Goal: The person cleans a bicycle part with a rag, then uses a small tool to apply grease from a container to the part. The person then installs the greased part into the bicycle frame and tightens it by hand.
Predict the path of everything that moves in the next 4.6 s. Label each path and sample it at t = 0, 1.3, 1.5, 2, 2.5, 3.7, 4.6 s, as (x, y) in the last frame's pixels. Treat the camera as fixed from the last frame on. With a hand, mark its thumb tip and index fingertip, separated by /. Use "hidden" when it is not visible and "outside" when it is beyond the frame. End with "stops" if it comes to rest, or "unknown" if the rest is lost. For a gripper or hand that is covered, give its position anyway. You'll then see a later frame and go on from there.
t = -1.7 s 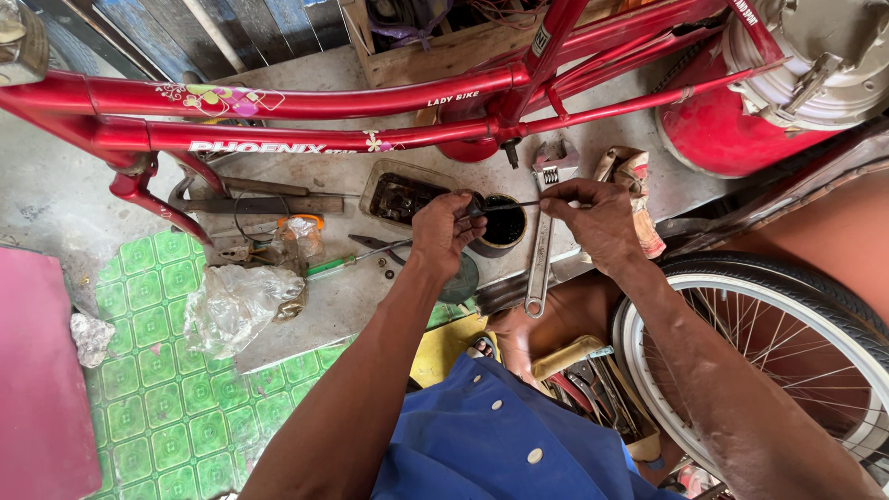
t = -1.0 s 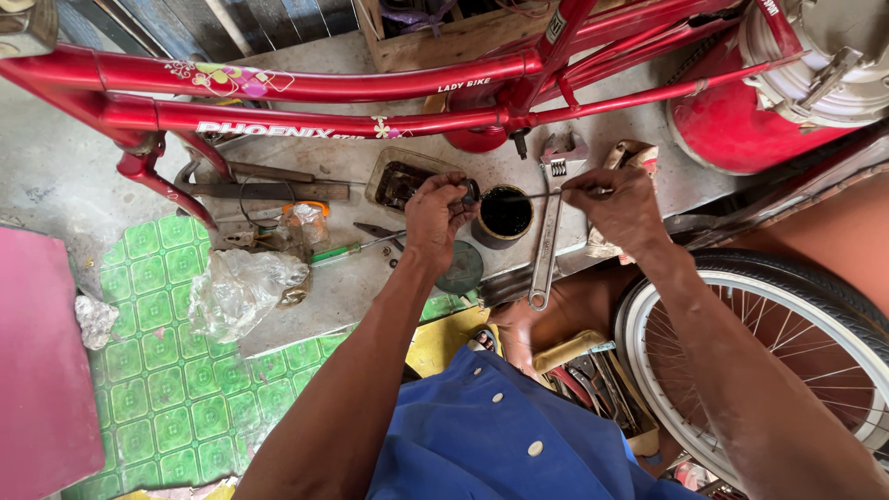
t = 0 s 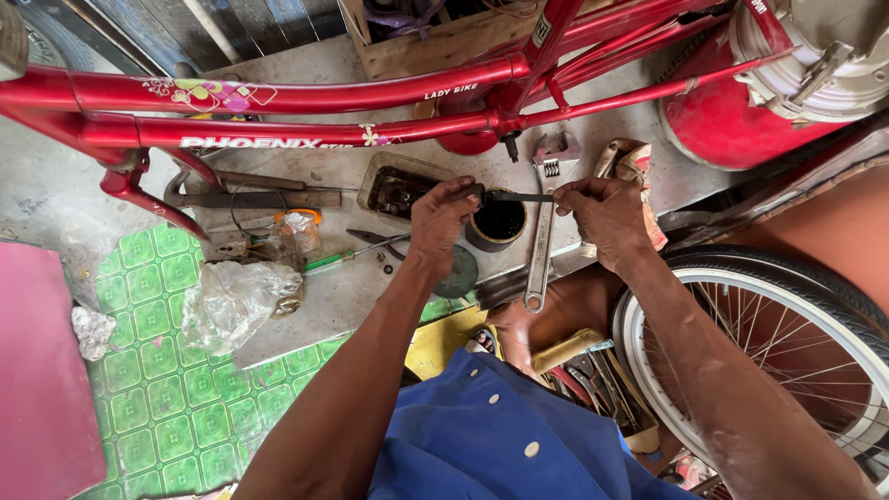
small black bearing cup: (474, 194) (480, 179) (476, 177) (457, 189) (456, 197) (487, 196) (476, 203)
thin flat metal grease applicator: (528, 197) (524, 196) (531, 186) (509, 212) (511, 217) (535, 188) (541, 182)
left hand: (474, 198)/(472, 182) (480, 191)/(476, 165) (475, 191)/(473, 163) (458, 198)/(453, 177) (456, 206)/(452, 185) (484, 192)/(488, 188) (465, 183)/(478, 200)
right hand: (560, 195)/(559, 198) (549, 206)/(550, 195) (563, 193)/(563, 184) (517, 207)/(514, 207) (515, 209)/(513, 210) (565, 181)/(566, 176) (575, 176)/(576, 171)

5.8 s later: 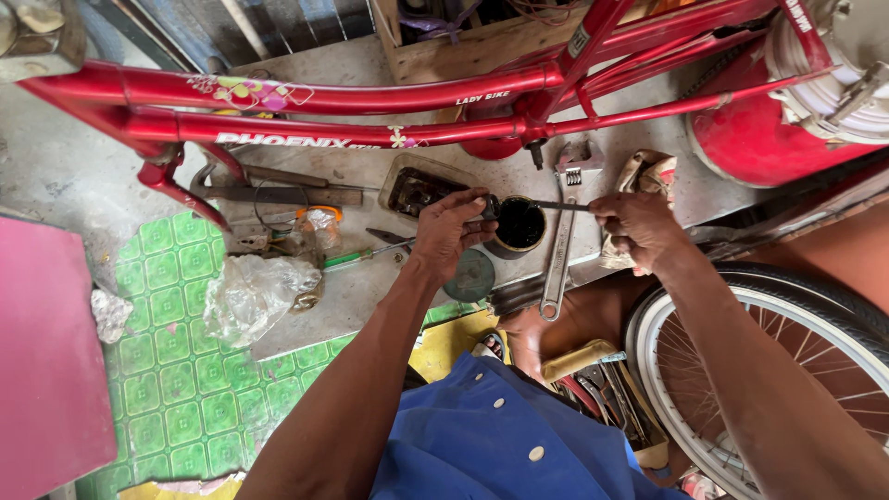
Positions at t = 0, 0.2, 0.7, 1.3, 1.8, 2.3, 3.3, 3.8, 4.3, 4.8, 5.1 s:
small black bearing cup: (488, 208) (504, 206) (505, 199) (488, 210) (482, 212) (493, 212) (512, 202) (511, 198) (514, 198) stops
thin flat metal grease applicator: (561, 206) (572, 195) (551, 205) (527, 222) (525, 227) (570, 206) (564, 202) (569, 205) (571, 202) (561, 202) (561, 205)
left hand: (480, 203)/(485, 194) (495, 200)/(501, 191) (496, 196)/(502, 188) (481, 207)/(481, 198) (477, 212)/(475, 199) (490, 215)/(491, 200) (507, 211)/(510, 189) (506, 204)/(508, 183) (512, 204)/(513, 183) stops
right hand: (593, 207)/(594, 210) (606, 200)/(606, 198) (576, 209)/(578, 201) (531, 224)/(528, 221) (534, 222)/(528, 221) (603, 206)/(600, 206) (592, 205)/(594, 196) (598, 206)/(598, 196) (602, 203)/(602, 193) (584, 206)/(584, 198) (586, 207)/(586, 202)

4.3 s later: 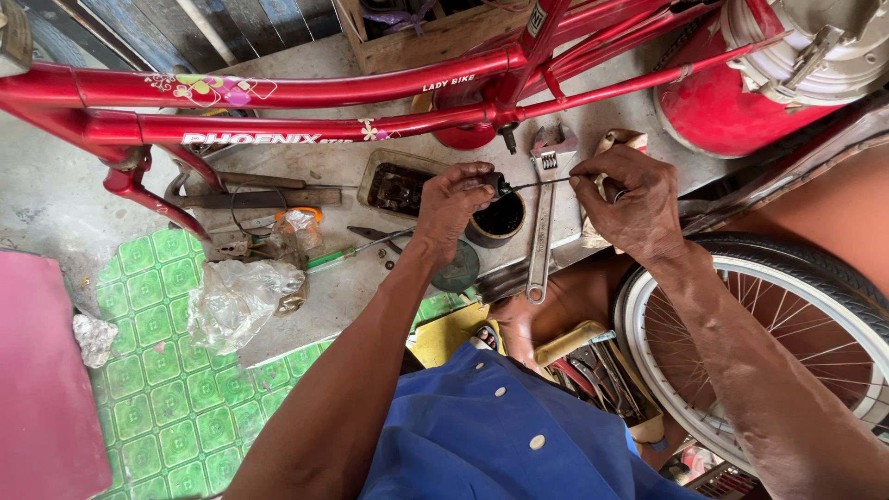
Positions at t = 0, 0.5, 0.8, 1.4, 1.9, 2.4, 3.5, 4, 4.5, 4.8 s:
thin flat metal grease applicator: (547, 182) (537, 182) (538, 186) (530, 192) (537, 190) (545, 179) (551, 181) (542, 188) (545, 171) (561, 164)
left hand: (491, 191)/(491, 170) (496, 197)/(496, 176) (495, 195)/(495, 174) (486, 190)/(487, 166) (490, 196)/(491, 171) (472, 174)/(481, 179) (487, 170)/(497, 192) (488, 169)/(497, 193) (490, 167)/(496, 187) (483, 169)/(496, 187)
right hand: (577, 181)/(577, 170) (560, 184)/(559, 177) (563, 186)/(562, 181) (556, 194)/(554, 192) (565, 193)/(566, 194) (572, 183)/(571, 180) (582, 170)/(584, 170) (570, 180)/(572, 178) (575, 166)/(578, 162) (597, 162)/(598, 155)

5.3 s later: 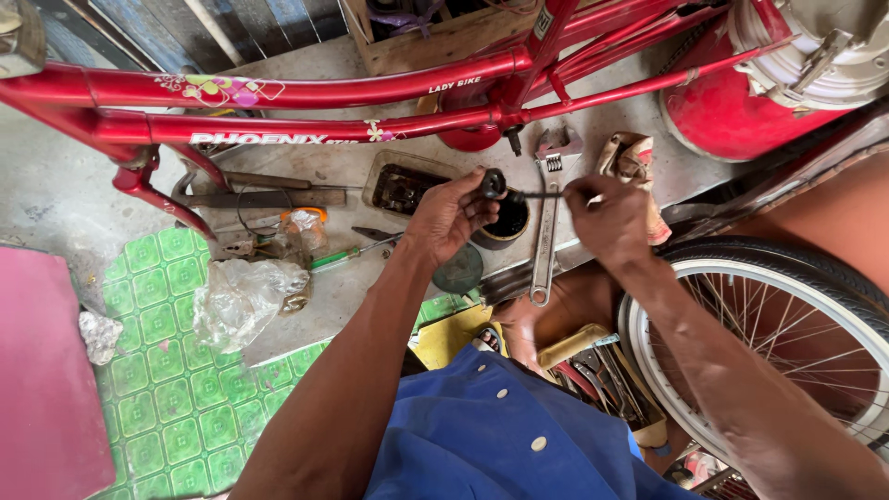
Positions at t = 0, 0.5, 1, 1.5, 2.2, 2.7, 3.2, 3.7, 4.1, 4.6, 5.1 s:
small black bearing cup: (493, 183) (493, 185) (464, 213) (408, 225) (444, 259) (528, 353) (675, 496) outside outside outside outside
thin flat metal grease applicator: (543, 194) (516, 199) hidden hidden hidden hidden hidden hidden hidden hidden hidden
left hand: (477, 169)/(491, 178) (482, 179)/(492, 174) (458, 206)/(463, 202) (398, 222)/(403, 215) (444, 250)/(452, 246) (532, 347)/(538, 343) (670, 485)/(683, 484) outside outside outside outside
right hand: (572, 193)/(572, 187) (520, 218)/(523, 206) (520, 200)/(523, 194) (444, 207)/(444, 200) (495, 298)/(502, 290) (619, 459)/(628, 458) outside outside outside outside outside

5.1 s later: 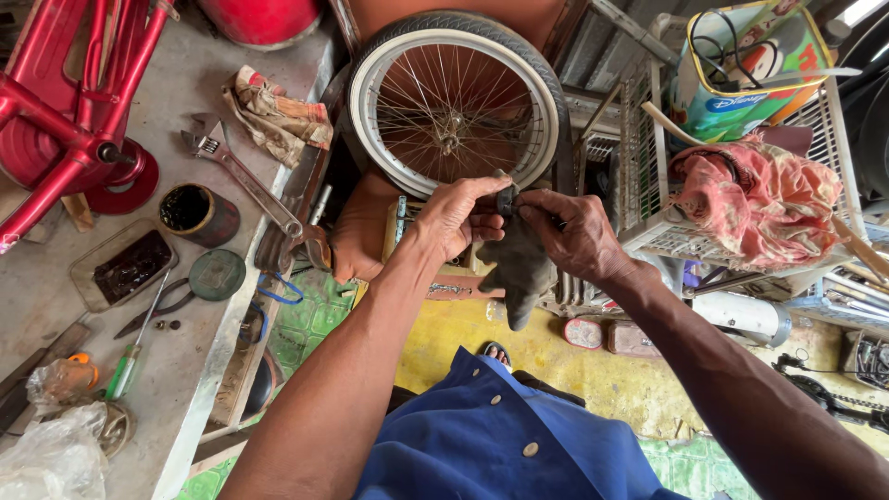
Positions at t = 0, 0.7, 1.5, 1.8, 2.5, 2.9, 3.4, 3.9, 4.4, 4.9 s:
small black bearing cup: (506, 200) (510, 198) (507, 201) (506, 202) (515, 208) (531, 218) (534, 200) (519, 196) (512, 184) (520, 192)
dark olive-grey rag: (521, 264) (538, 249) (505, 245) (512, 250) (533, 263) (539, 254) (541, 249) (545, 236) (512, 253) (529, 247)
left hand: (506, 180)/(504, 193) (506, 192)/(509, 182) (508, 184)/(506, 185) (514, 185)/(512, 198) (520, 191)/(518, 202) (531, 201)/(536, 178) (526, 177)/(533, 192) (522, 173)/(525, 189) (538, 195)/(539, 176) (537, 212)/(543, 185)
right hand: (527, 213)/(522, 204) (559, 189)/(546, 193) (522, 205)/(508, 194) (533, 215)/(520, 203) (545, 218)/(533, 206) (571, 191)/(560, 194) (566, 219)/(567, 223) (547, 197)/(538, 195) (550, 200)/(536, 200) (574, 207)/(565, 206)

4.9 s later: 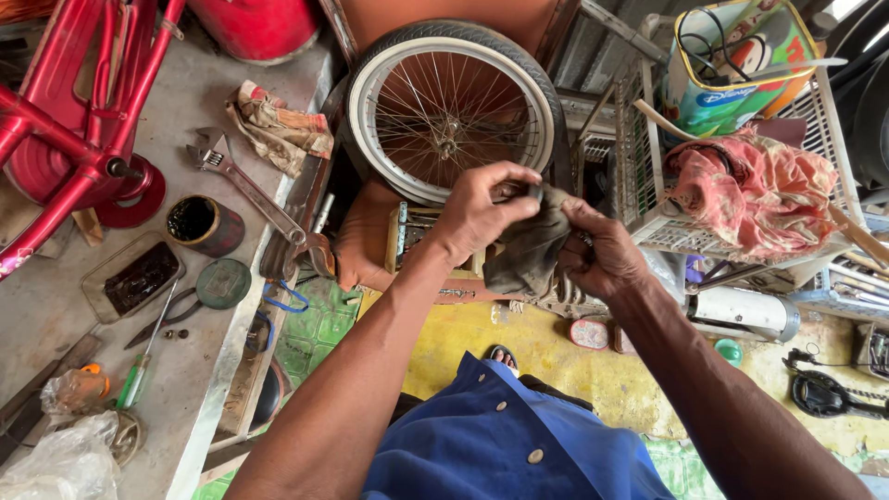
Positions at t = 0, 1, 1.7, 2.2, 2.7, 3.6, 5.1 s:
small black bearing cup: (517, 192) (538, 206) (511, 206) (452, 205) (364, 226) (217, 263) (239, 277)
dark olive-grey rag: (528, 244) (591, 320) (565, 278) (559, 289) (559, 289) hidden hidden
left hand: (535, 210)/(539, 184) (528, 196)/(538, 194) (499, 197)/(508, 194) (436, 200)/(452, 190) (350, 222)/(359, 212) (198, 251)/(211, 255) (222, 269)/(234, 269)
right hand: (571, 205)/(563, 204) (642, 317)/(635, 315) (585, 253)/(577, 238) (544, 217)/(545, 225) (418, 210)/(417, 204) (224, 234)/(229, 225) (261, 270)/(260, 270)

